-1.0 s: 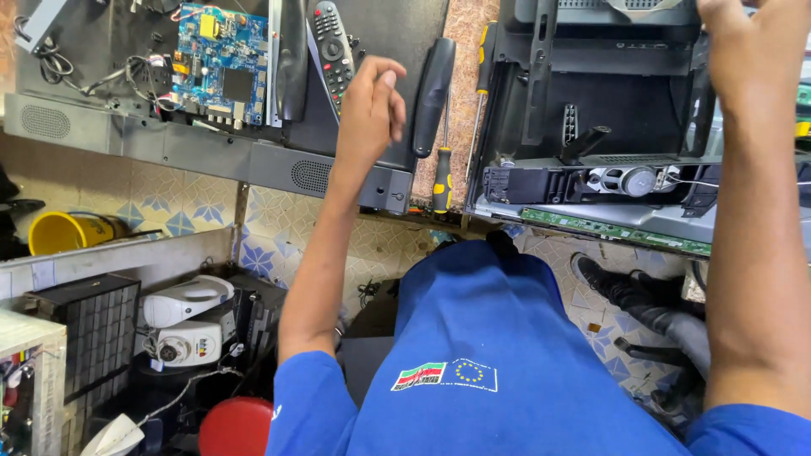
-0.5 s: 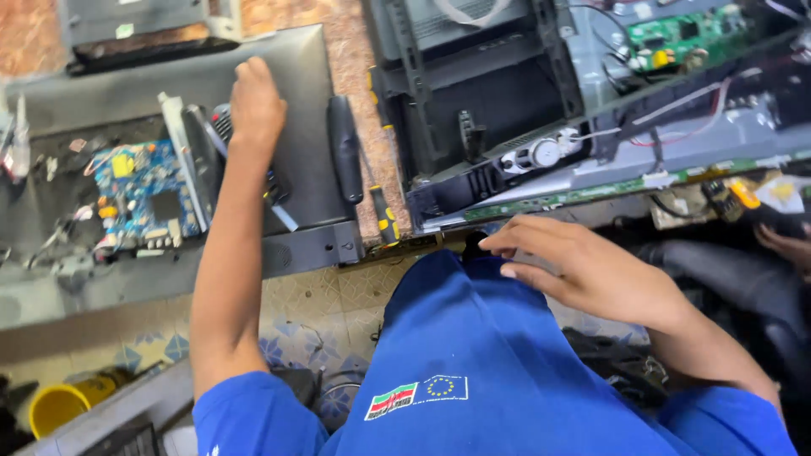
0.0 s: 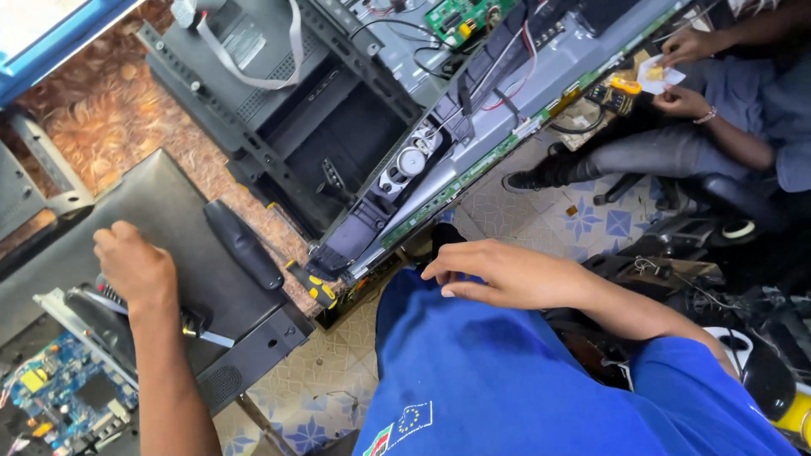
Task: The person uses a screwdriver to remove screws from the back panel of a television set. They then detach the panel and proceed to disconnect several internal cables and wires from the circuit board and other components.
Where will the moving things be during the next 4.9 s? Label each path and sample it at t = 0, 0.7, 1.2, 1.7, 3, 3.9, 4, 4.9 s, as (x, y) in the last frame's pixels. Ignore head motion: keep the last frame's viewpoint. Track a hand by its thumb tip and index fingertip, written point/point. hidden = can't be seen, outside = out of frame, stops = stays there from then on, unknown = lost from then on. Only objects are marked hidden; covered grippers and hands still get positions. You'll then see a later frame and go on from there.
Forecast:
flat ribbon cable with yellow tab: hidden outside hidden hidden (412, 332) (357, 295) (352, 290) (358, 319)
left hand: (137, 248)/(131, 240) (182, 263)/(170, 236) (287, 255)/(275, 238) (464, 109)/(436, 82) (416, 325)/(414, 337) (342, 300)/(354, 301) (335, 297)/(347, 298) (337, 310)/(354, 306)
right hand: (444, 293)/(426, 283) outside unknown

